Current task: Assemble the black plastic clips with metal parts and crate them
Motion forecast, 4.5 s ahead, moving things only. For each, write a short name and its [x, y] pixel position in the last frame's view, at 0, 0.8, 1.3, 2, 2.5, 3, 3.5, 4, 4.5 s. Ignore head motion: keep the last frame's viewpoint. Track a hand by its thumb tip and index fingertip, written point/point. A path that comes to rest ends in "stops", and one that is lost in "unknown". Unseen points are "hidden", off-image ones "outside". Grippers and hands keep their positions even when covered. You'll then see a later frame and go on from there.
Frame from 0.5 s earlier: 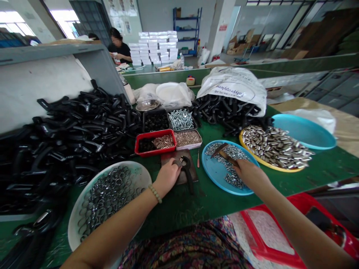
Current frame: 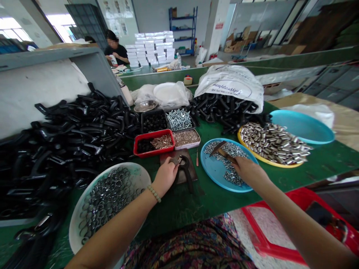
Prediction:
wooden-handled hammer: [240, 166] [239, 165] [242, 169] [242, 169] [242, 169] [242, 169] [242, 169] [239, 166] [209, 172]
thin red-handled pin tool: [197, 158] [197, 158] [193, 158] [187, 157] [187, 156] [199, 151] [188, 150] stops
left hand: [178, 165]/[177, 168] [179, 167]/[178, 168] [178, 167]/[179, 165] [175, 175]/[180, 167] [175, 174]/[179, 167] [179, 166]/[179, 164] [181, 166]/[181, 165] [179, 174]/[181, 173] [179, 175]/[182, 170]
right hand: [233, 163]/[235, 162] [233, 163]/[235, 162] [194, 160]/[194, 161] [187, 156]/[188, 157] [186, 149]/[189, 152] [196, 153]/[195, 151] [216, 159]/[214, 152] [228, 163]/[227, 157] [200, 164]/[195, 153]

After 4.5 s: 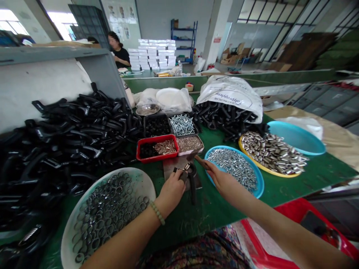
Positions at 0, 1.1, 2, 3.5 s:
wooden-handled hammer: [222, 181] [233, 186] [233, 194] [246, 176]
left hand: [184, 182]/[187, 177] [187, 140]/[186, 143] [189, 172]/[185, 173] [155, 144]/[156, 145]
right hand: [209, 171]/[202, 160] [222, 177]/[216, 167] [222, 185]/[216, 176] [201, 177]/[207, 177]

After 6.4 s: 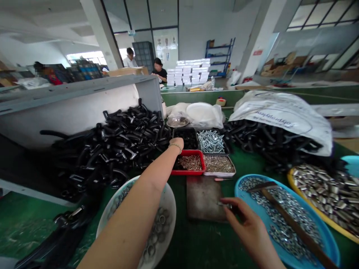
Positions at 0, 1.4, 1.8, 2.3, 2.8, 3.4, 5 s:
silver screw: [221, 203] [209, 204] [201, 210] [203, 213] [266, 223] [276, 233] [225, 210]
small black plastic knob: hidden [204, 206] [199, 220] [204, 224] [273, 235] [286, 250] [234, 223]
left hand: [187, 144]/[185, 141] [210, 214]/[208, 203] [203, 226]/[202, 216] [159, 186]/[157, 186] [259, 221]/[255, 210] [271, 220]/[268, 213] [162, 149]/[161, 144]
right hand: [225, 206]/[221, 200] [212, 215]/[209, 199] [202, 222]/[201, 215] [211, 231]/[204, 225] [282, 243]/[273, 228] [294, 255]/[284, 240] [236, 226]/[230, 218]

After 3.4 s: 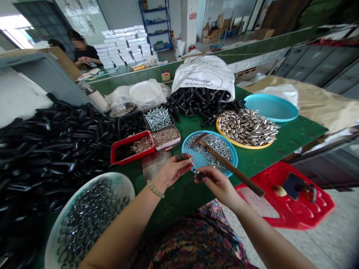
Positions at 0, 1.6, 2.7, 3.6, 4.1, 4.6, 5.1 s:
silver screw: [195, 169] [161, 172] [159, 183] [160, 181] [159, 194] hidden hidden
small black plastic knob: [200, 176] [167, 178] [165, 190] [165, 188] [164, 200] [162, 202] [158, 194]
black plastic clip handle with jaw: hidden [72, 145] [124, 184] [146, 182] [148, 186] [150, 195] [146, 189]
left hand: [191, 162]/[192, 158] [95, 146]/[91, 141] [129, 172]/[144, 165] [156, 177]/[153, 174] [156, 191]/[156, 180] [159, 205]/[157, 187] [154, 192]/[151, 178]
right hand: [204, 177]/[199, 171] [168, 180]/[165, 176] [171, 192]/[160, 189] [169, 191]/[161, 185] [168, 200]/[162, 199] [163, 201]/[160, 195] [155, 196]/[158, 185]

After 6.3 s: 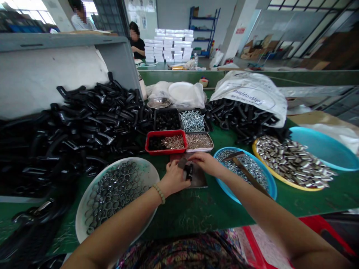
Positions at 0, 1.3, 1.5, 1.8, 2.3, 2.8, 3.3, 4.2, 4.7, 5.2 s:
wooden-handled hammer: [255, 183] [246, 188] [245, 189] [272, 187] stops
shiny metal sleeve: hidden hidden hidden hidden hidden [226, 163] [195, 170] [195, 168] [195, 168] [197, 170]
left hand: [188, 180]/[189, 164] [187, 179]/[187, 164] [188, 179]/[190, 168] [188, 160]/[193, 161] [197, 161]/[185, 151] [190, 158]/[188, 158] [194, 173]/[183, 153] [195, 174]/[186, 151] [197, 173]/[187, 151] [196, 174]/[190, 155]

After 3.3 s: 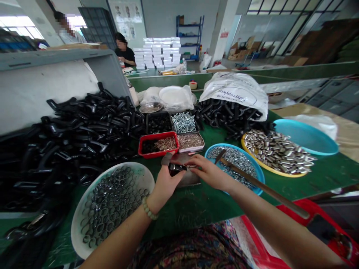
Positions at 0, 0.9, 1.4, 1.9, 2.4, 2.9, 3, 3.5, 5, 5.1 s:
black plastic clip handle with jaw: [175, 169] [176, 169] [176, 169] [177, 168] [186, 167] [174, 170] [176, 169] [168, 178] [177, 178] [163, 171]
shiny metal sleeve: [185, 167] [184, 165] [184, 165] [186, 168] [184, 156] [171, 159] [172, 158] [163, 164] [178, 169] [174, 169]
curved black plastic lever: hidden hidden hidden hidden hidden hidden hidden hidden [189, 188] [181, 167]
left hand: [184, 170]/[173, 152] [184, 171]/[175, 150] [186, 170]/[176, 150] [185, 171]/[179, 154] [189, 162]/[188, 161] [176, 162]/[175, 163] [176, 161]/[176, 163] [168, 166]/[168, 172] [180, 177]/[177, 178] [173, 174]/[172, 166]
right hand: [192, 168]/[185, 164] [188, 163]/[185, 161] [188, 165]/[187, 161] [191, 167]/[187, 164] [198, 138]/[198, 134] [218, 117]/[220, 115] [218, 118]/[219, 117] [212, 126]/[210, 126] [186, 161]/[181, 172] [179, 148]/[173, 157]

